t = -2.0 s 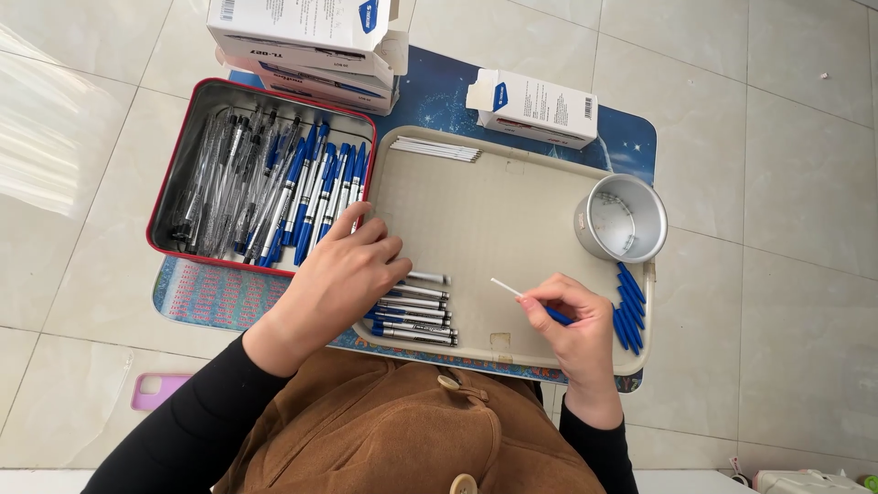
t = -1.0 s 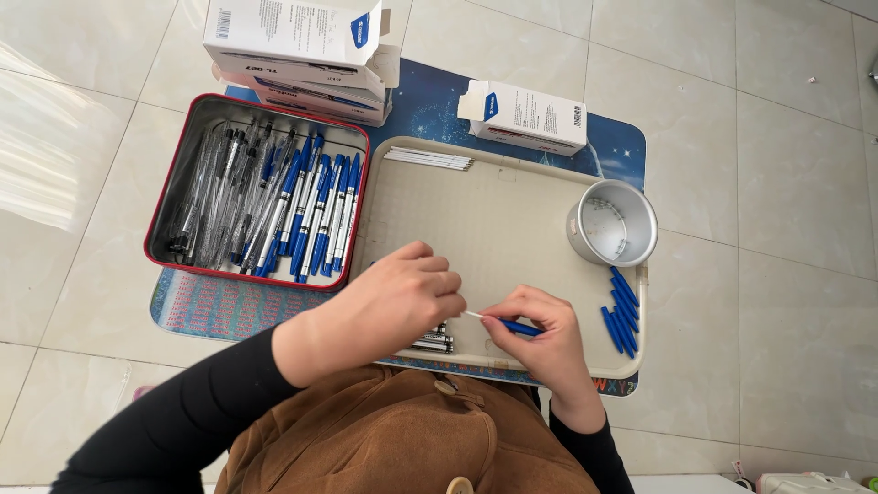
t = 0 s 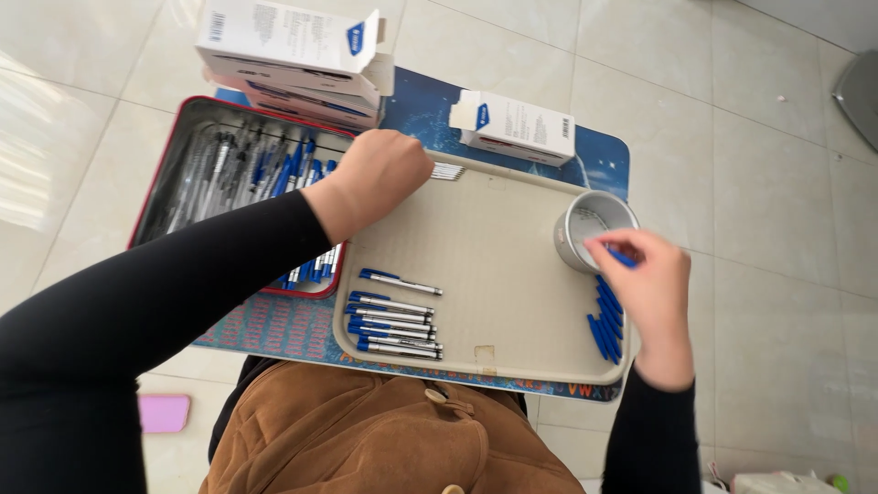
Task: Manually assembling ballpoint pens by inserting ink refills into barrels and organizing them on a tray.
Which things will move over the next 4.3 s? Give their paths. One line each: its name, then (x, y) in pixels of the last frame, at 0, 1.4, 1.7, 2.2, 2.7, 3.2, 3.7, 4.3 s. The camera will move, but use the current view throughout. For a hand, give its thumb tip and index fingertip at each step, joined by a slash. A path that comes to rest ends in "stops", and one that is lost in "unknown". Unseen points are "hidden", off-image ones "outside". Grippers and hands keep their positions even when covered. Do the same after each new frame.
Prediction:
silver pen barrel with blue cap: hidden hidden (332, 216) (323, 208) (446, 313) (485, 321) (473, 306) (441, 284)
blue pen grip: hidden hidden hidden hidden (488, 318) (515, 315) (546, 312) (503, 298)
left hand: (395, 174)/(396, 177) (306, 254)/(278, 254) (341, 244)/(300, 244) (313, 228)/(294, 247) (421, 320)/(433, 312) (470, 319)/(470, 317) (482, 315)/(456, 312) (445, 289)/(419, 286)
right hand: (591, 245)/(596, 240) (674, 282)/(670, 274) (602, 271)/(595, 268) (580, 279)/(569, 279) (494, 302)/(484, 331) (602, 265)/(582, 323) (565, 283)/(529, 266) (497, 310)/(485, 282)

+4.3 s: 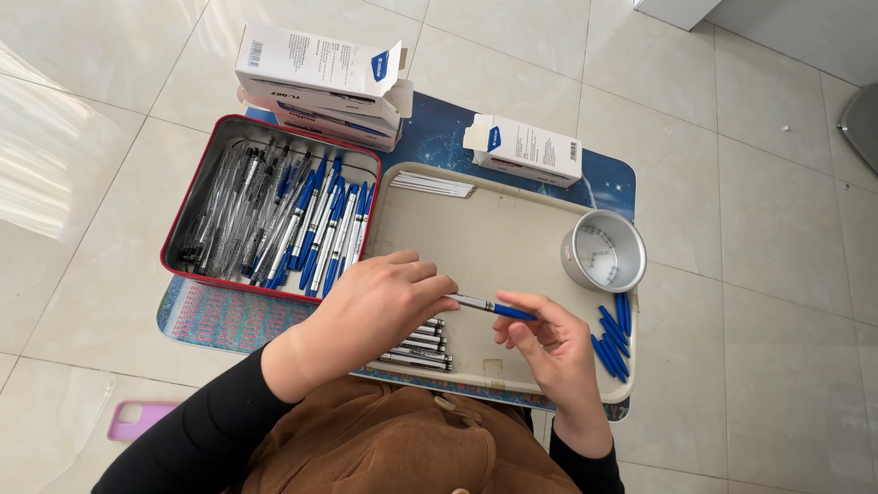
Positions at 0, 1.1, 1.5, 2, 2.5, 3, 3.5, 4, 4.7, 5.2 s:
silver pen barrel with blue cap: (456, 298) (454, 307) (451, 307) (447, 292) (429, 281) (420, 288) (410, 295) stops
blue pen grip: (514, 313) (516, 321) (516, 321) (539, 334) (562, 329) (533, 332) (572, 328) (620, 264) (605, 373) (603, 359)
white ink refill: hidden hidden hidden (495, 314) (519, 302) (489, 313) (435, 203) (448, 188) hidden hidden
left hand: (459, 302)/(434, 299) (452, 309)/(429, 304) (445, 294)/(409, 305) (442, 296)/(430, 288) (410, 284)/(418, 278) (472, 332)/(472, 304) (419, 216)/(421, 225) (407, 197)/(412, 202) (429, 279)/(392, 286) (349, 249)/(325, 250)
right hand: (509, 324)/(497, 297) (496, 323)/(493, 310) (497, 323)/(495, 311) (505, 321)/(502, 325) (533, 314)/(531, 311) (498, 321)/(498, 319) (542, 307)/(539, 309) (602, 253)/(604, 253) (582, 359)/(589, 349) (594, 355)/(614, 351)

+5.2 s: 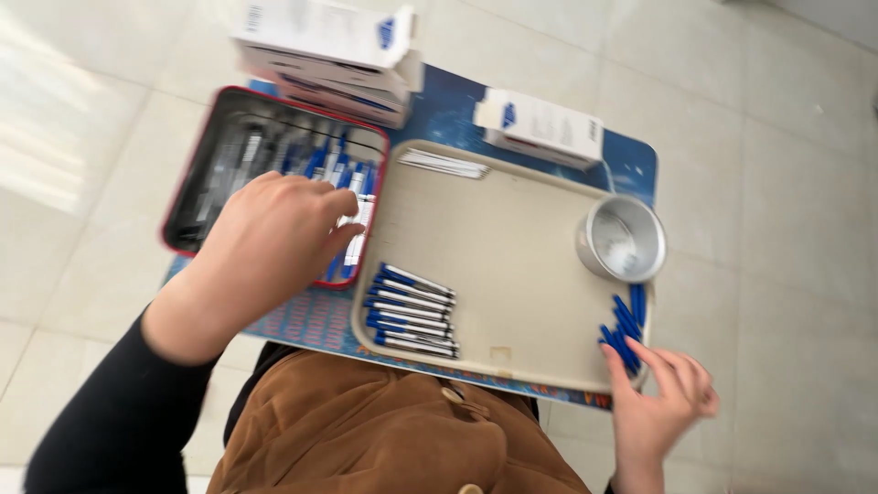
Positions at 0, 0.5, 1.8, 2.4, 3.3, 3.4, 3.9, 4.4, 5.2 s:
silver pen barrel with blue cap: hidden (361, 203) (470, 324) (471, 300) (517, 319) (500, 304) (477, 303) (469, 299) (466, 292)
blue pen grip: hidden hidden hidden (519, 297) (585, 322) (553, 310) (520, 313) (530, 314) (532, 312)
left hand: (355, 230)/(330, 230) (329, 235)/(341, 243) (454, 317)/(449, 311) (448, 300)/(446, 306) (524, 332)/(491, 325) (506, 319)/(481, 307) (477, 309)/(450, 308) (475, 304)/(449, 297) (465, 303)/(453, 276)
right hand: (608, 345)/(629, 342) (568, 307)/(574, 312) (485, 337)/(480, 331) (511, 301)/(512, 285) (647, 312)/(591, 331) (577, 290)/(534, 285) (504, 323)/(501, 298) (507, 316)/(503, 305) (510, 315)/(508, 303)

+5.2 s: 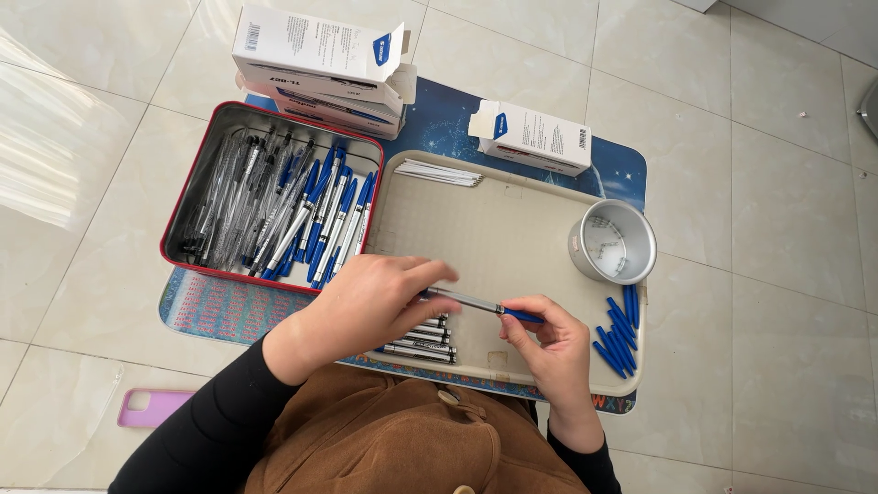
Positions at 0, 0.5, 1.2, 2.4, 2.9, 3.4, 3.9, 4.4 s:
silver pen barrel with blue cap: (460, 298) (457, 297) (413, 279) stops
blue pen grip: (524, 316) (524, 326) (562, 327) (563, 328) (643, 257) (655, 316) (605, 364) hidden
white ink refill: hidden hidden (522, 296) (450, 181) (459, 182) (434, 183) stops
left hand: (458, 308)/(446, 283) (444, 294)/(444, 288) (391, 274)/(393, 269) (406, 192)/(413, 195) (412, 189)/(424, 186) (410, 232)/(413, 219) (380, 244)/(366, 235) (330, 240)/(312, 246)
right hand: (503, 319)/(501, 308) (495, 320)/(494, 310) (532, 312)/(532, 311) (534, 310)/(532, 308) (624, 250)/(626, 244) (642, 305)/(652, 300) (583, 361)/(593, 356) (601, 312)/(600, 323)

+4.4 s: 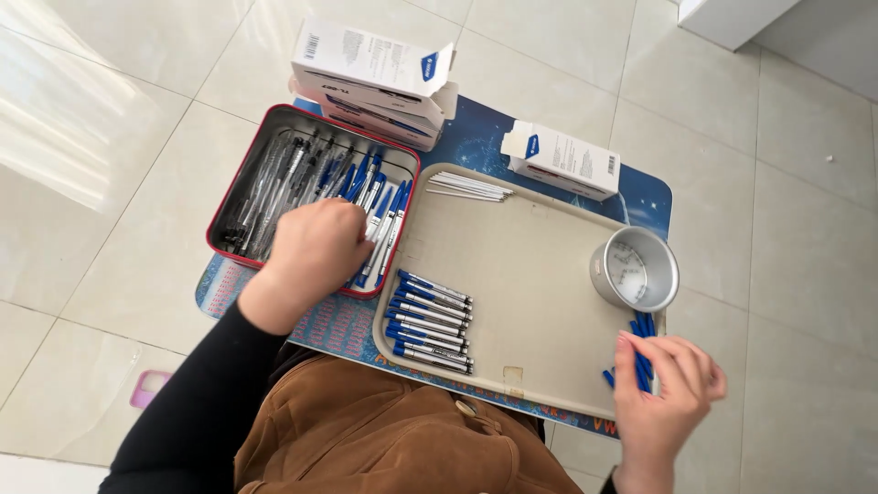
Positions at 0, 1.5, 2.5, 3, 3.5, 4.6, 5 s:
silver pen barrel with blue cap: (373, 226) (528, 356) (541, 354) (499, 321) (497, 316) (498, 305) (499, 306)
blue pen grip: hidden hidden hidden (538, 328) (560, 329) stops
left hand: (362, 241)/(345, 245) (540, 364)/(499, 376) (551, 365)/(520, 365) (506, 326)/(485, 318) (500, 322)/(500, 311) (485, 301)/(485, 298) (482, 298)/(479, 295)
right hand: (625, 335)/(623, 346) (637, 310)/(603, 356) (704, 346)/(634, 368) (544, 328)/(530, 328) (536, 329)/(531, 320) stops

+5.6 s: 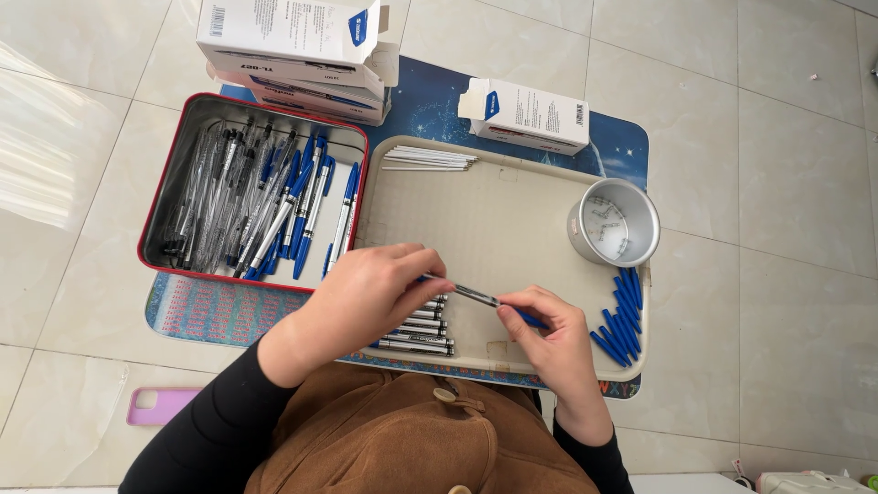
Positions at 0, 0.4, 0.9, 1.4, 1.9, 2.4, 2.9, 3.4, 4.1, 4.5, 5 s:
silver pen barrel with blue cap: (462, 290) (405, 272) (411, 267) (411, 267) (411, 267) (411, 267) (411, 267) (411, 267) hidden hidden hidden
blue pen grip: (528, 317) (585, 312) (534, 326) (561, 325) (645, 235) (645, 312) (618, 306) (609, 302) stops
white ink refill: hidden (547, 276) (481, 305) (465, 261) (440, 183) (428, 173) stops
blue and silver ballpoint pen: hidden hidden hidden hidden hidden hidden hidden (311, 183) (438, 310) (454, 296) (454, 285)
left hand: (444, 282)/(440, 282) (388, 294)/(387, 287) (411, 314)/(418, 297) (424, 252)/(438, 257) (395, 177)/(400, 183) (414, 236)/(382, 233) (330, 208)/(316, 214) (330, 230)/(310, 234) (466, 333)/(465, 322) (460, 320)/(480, 322) (470, 305)/(472, 312)
right hand: (500, 308)/(494, 302) (561, 293)/(556, 291) (499, 317)/(494, 314) (527, 309)/(524, 313) (624, 226)/(621, 226) (624, 306)/(631, 297) (596, 293)/(608, 292) (598, 293)/(610, 295) (504, 311)/(460, 331) (480, 348)/(442, 364) (467, 324)/(457, 341)

